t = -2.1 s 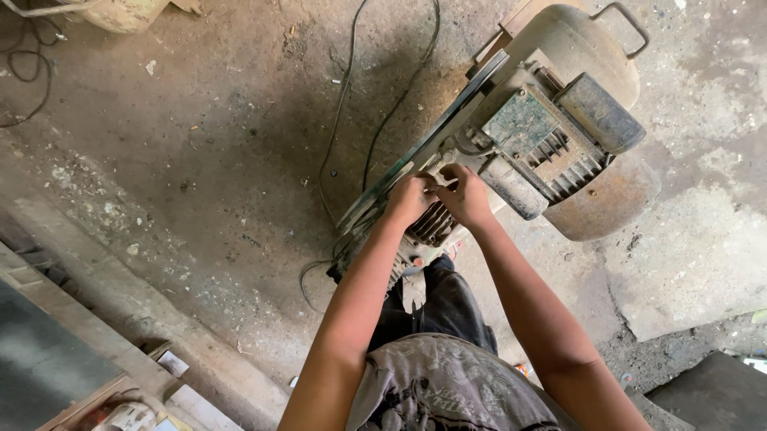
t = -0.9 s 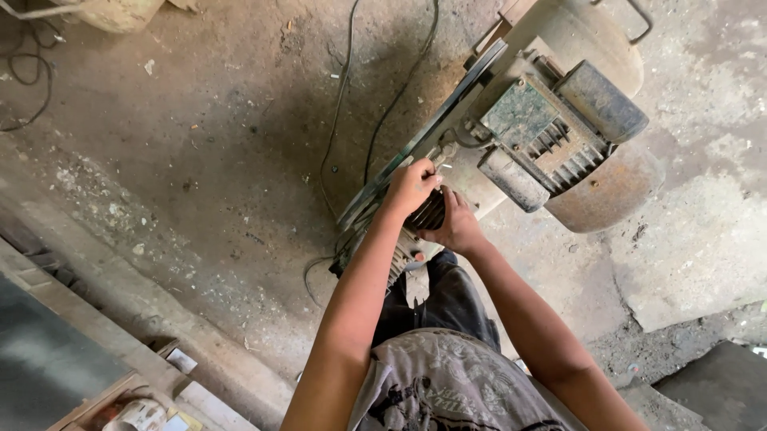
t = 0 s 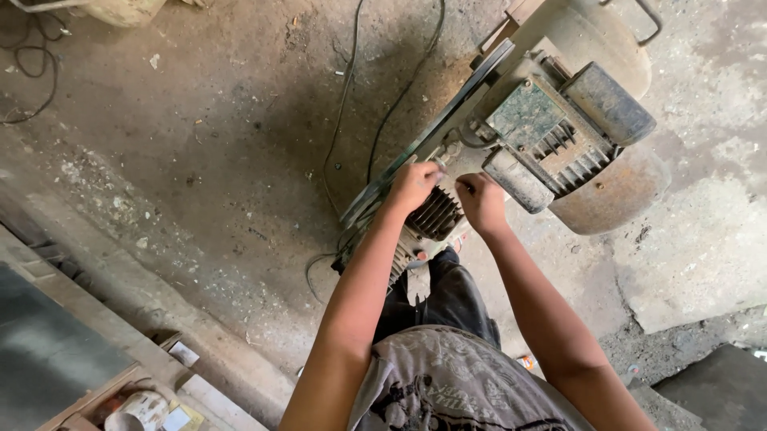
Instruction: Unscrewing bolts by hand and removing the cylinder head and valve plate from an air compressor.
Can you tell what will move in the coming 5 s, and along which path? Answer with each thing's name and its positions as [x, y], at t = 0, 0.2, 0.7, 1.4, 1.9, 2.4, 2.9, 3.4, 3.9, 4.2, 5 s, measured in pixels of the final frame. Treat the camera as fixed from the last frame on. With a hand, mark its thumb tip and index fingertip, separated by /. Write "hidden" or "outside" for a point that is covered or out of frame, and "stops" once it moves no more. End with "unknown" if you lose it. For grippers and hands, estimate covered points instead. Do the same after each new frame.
left hand: [444, 175]/[446, 171] [418, 169]/[420, 164] [413, 180]/[411, 175] [441, 184]/[444, 181] [440, 189]/[443, 186] [445, 189]/[436, 184] [443, 190]/[438, 188] [441, 186]/[432, 188] [447, 191]/[434, 186] [445, 195]/[440, 190] [423, 180]/[418, 179]
right hand: [455, 184]/[457, 179] [435, 187]/[443, 188] [433, 188]/[435, 187] [450, 166]/[453, 174] [451, 176]/[457, 189] [446, 172]/[448, 168] [449, 178]/[451, 177] [439, 184]/[444, 183] [442, 175]/[447, 171] [437, 185]/[435, 177] [433, 190]/[433, 186]

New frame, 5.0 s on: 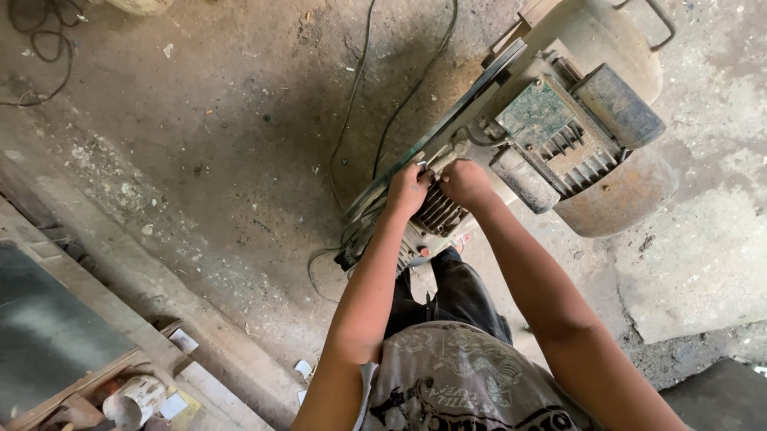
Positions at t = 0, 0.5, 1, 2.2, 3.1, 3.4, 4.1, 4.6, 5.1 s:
finned metal cylinder head: [440, 210] [440, 210] [440, 210] [436, 201] [468, 236] [462, 242] [444, 251] [462, 252] [478, 258]
left hand: [431, 175]/[427, 173] [432, 174]/[428, 173] [435, 173]/[430, 173] [436, 174]/[433, 177] [460, 209]/[471, 221] [475, 226]/[488, 228] [450, 263]/[474, 242] [487, 257]/[474, 241] [437, 237]/[438, 226]
right hand: [441, 186]/[441, 182] [439, 190]/[445, 184] [441, 187]/[448, 185] [419, 230]/[451, 175] [449, 270]/[497, 206] [466, 271]/[495, 217] [490, 275]/[486, 271] [497, 254]/[481, 221] [487, 234]/[470, 214]

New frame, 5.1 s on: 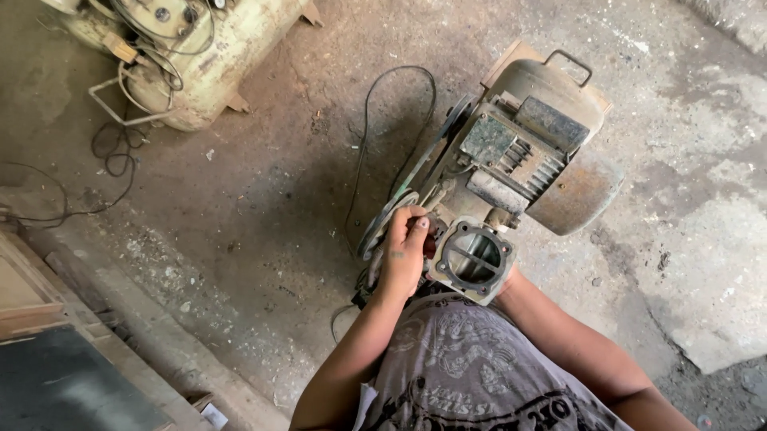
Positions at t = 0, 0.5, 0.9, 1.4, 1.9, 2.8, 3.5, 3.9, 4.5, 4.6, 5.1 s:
finned metal cylinder head: [471, 260] [464, 263] [433, 259] [341, 257] [316, 275] [369, 260] [369, 266] [424, 258] [539, 217] [565, 206] [580, 180]
dark steel bolt: hidden hidden [466, 221] [532, 202] [529, 224] [523, 256] hidden hidden hidden hidden hidden
dark steel bolt: hidden hidden hidden hidden hidden hidden hidden hidden [505, 227] [497, 223] [490, 238]
left hand: [416, 219]/[418, 214] [441, 235]/[443, 251] [426, 222]/[448, 232] [314, 227]/[335, 213] [293, 262]/[330, 261] [347, 240]/[371, 239] [350, 244]/[376, 243] [411, 229]/[427, 233] [505, 206]/[516, 218] [496, 207]/[504, 216] [454, 241]/[463, 251]
right hand: [467, 229]/[454, 219] [461, 231]/[448, 225] [477, 221]/[465, 219] [540, 197]/[542, 186] [531, 204]/[533, 198] [529, 260]/[524, 255] [516, 159]/[515, 162] [481, 213]/[488, 194] [532, 230]/[548, 178] [543, 222]/[580, 169] [573, 211]/[571, 151]

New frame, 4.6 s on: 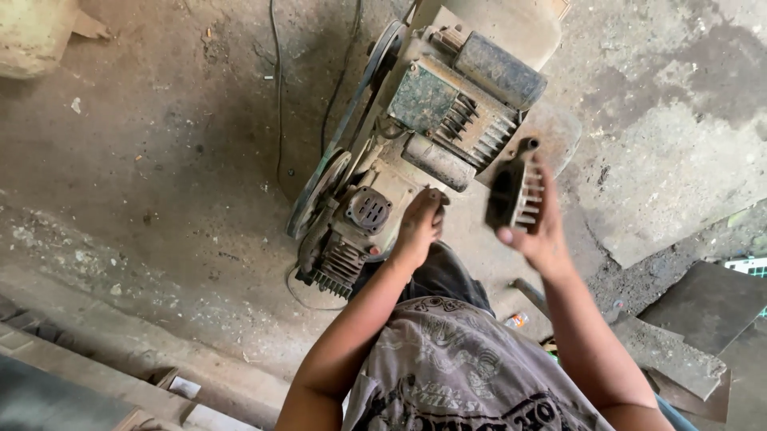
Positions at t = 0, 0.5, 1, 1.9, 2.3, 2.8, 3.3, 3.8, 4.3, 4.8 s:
finned metal cylinder head: [514, 195] [531, 145] stops
slotted metal valve plate: [368, 210] [368, 210] [368, 210] [372, 204] [369, 205] [320, 254] [315, 289] [330, 313] [351, 315] [374, 288]
dark steel bolt: [437, 213] [431, 225] [426, 236] [450, 240] [447, 242] hidden hidden hidden hidden hidden
left hand: [435, 194]/[446, 203] [392, 230]/[403, 239] [435, 240]/[426, 233] [395, 220]/[359, 189] [395, 222]/[358, 190] [278, 261]/[326, 231] [248, 304]/[334, 268] [281, 323]/[352, 293] [317, 303]/[367, 293] [348, 288]/[347, 275]
right hand: [488, 238]/[533, 154] [522, 190]/[522, 119] [442, 231]/[442, 206] [455, 225]/[446, 229] [446, 225]/[438, 231] [430, 237]/[421, 239] [411, 248]/[406, 245] [361, 304]/[365, 284] [361, 326]/[365, 318] [389, 287]/[394, 287]

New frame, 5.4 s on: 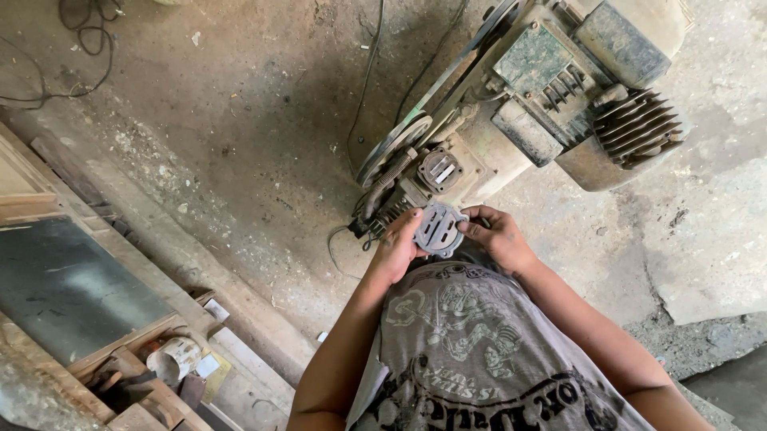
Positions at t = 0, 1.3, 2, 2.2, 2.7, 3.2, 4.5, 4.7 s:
slotted metal valve plate: [439, 230] [448, 218] [464, 229] [464, 226] [500, 231] [517, 227] [519, 217] [518, 219]
left hand: [421, 205]/[420, 200] [433, 224]/[434, 195] [444, 229]/[442, 208] [453, 223]/[445, 205] [436, 180]/[435, 174] [452, 166]/[447, 164] [455, 161]/[449, 159] [425, 153]/[422, 137]
right hand: [455, 226]/[456, 222] [472, 200]/[472, 204] [486, 210]/[483, 216] [475, 228]/[478, 236] [507, 235]/[512, 245] [526, 230]/[528, 239] [527, 223]/[526, 229] [529, 222]/[528, 229]

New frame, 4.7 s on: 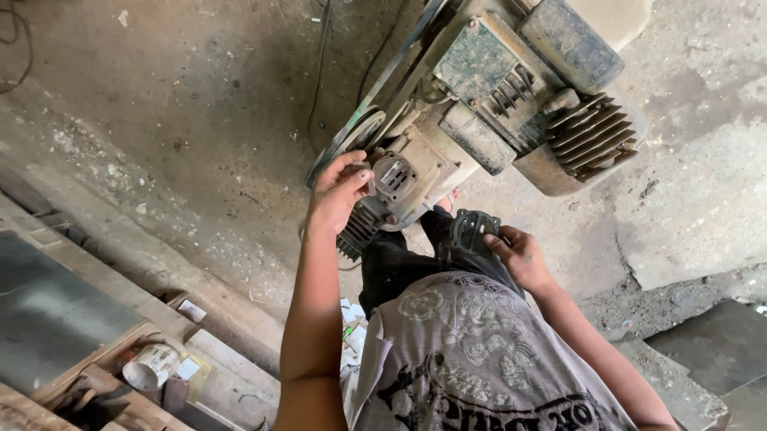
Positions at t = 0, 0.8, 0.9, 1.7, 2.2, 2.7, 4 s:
slotted metal valve plate: [475, 232] [458, 233] [460, 233] [473, 235] [476, 232] [477, 230] [458, 225]
thin metal reed strip: hidden [378, 221] hidden hidden hidden hidden [361, 229]
left hand: [367, 176]/[364, 157] [348, 178]/[397, 178] [383, 190]/[385, 185] [390, 182]/[383, 183] [388, 187]/[385, 186] [392, 184]/[391, 187] [357, 240]/[366, 223]
right hand: [486, 237]/[486, 242] [469, 239]/[471, 243] [470, 239]/[472, 243] [482, 242]/[483, 245] [485, 238]/[486, 244] [493, 234]/[494, 247] [475, 225]/[480, 239]

